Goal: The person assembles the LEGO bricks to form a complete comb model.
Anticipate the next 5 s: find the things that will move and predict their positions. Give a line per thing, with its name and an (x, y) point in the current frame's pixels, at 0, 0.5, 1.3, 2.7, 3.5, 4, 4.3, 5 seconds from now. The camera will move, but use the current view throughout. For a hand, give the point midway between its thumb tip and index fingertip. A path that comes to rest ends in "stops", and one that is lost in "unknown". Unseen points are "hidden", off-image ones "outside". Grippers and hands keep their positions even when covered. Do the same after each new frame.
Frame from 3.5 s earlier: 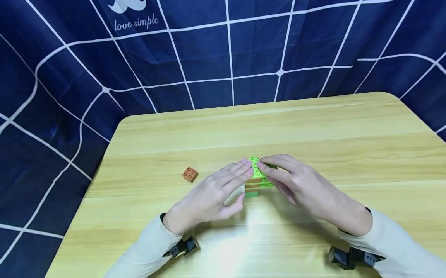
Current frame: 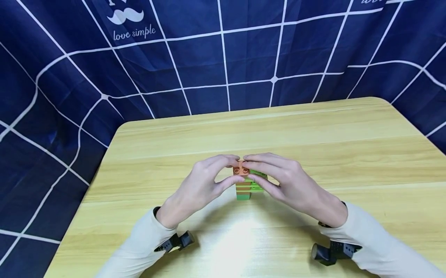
lime green flat plate: hidden hidden hidden (257, 162) (259, 158) (263, 148) (260, 152) (253, 163)
left hand: (249, 175) (246, 173) (246, 181) (246, 179) (247, 181) (247, 178) (242, 169) (245, 172)
right hand: (253, 173) (257, 171) (258, 176) (267, 167) (273, 160) (280, 151) (277, 155) (267, 166)

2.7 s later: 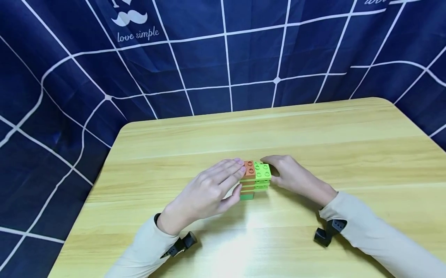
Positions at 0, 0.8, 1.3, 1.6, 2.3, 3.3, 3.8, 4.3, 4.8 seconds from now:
lime green flat plate: (259, 163) (262, 159) (266, 150) (263, 154) (255, 164) (250, 164) (250, 164) (250, 165) (247, 154)
green and orange brick comb model: (252, 182) (252, 182) (252, 182) (252, 182) (252, 182) (252, 182) (252, 182) (252, 182) (246, 174)
left hand: (249, 181) (250, 182) (249, 180) (245, 171) (248, 173) (246, 178) (246, 177) (246, 176) (244, 166)
right hand: (270, 168) (276, 161) (283, 152) (280, 157) (270, 168) (264, 169) (265, 169) (262, 170) (261, 169)

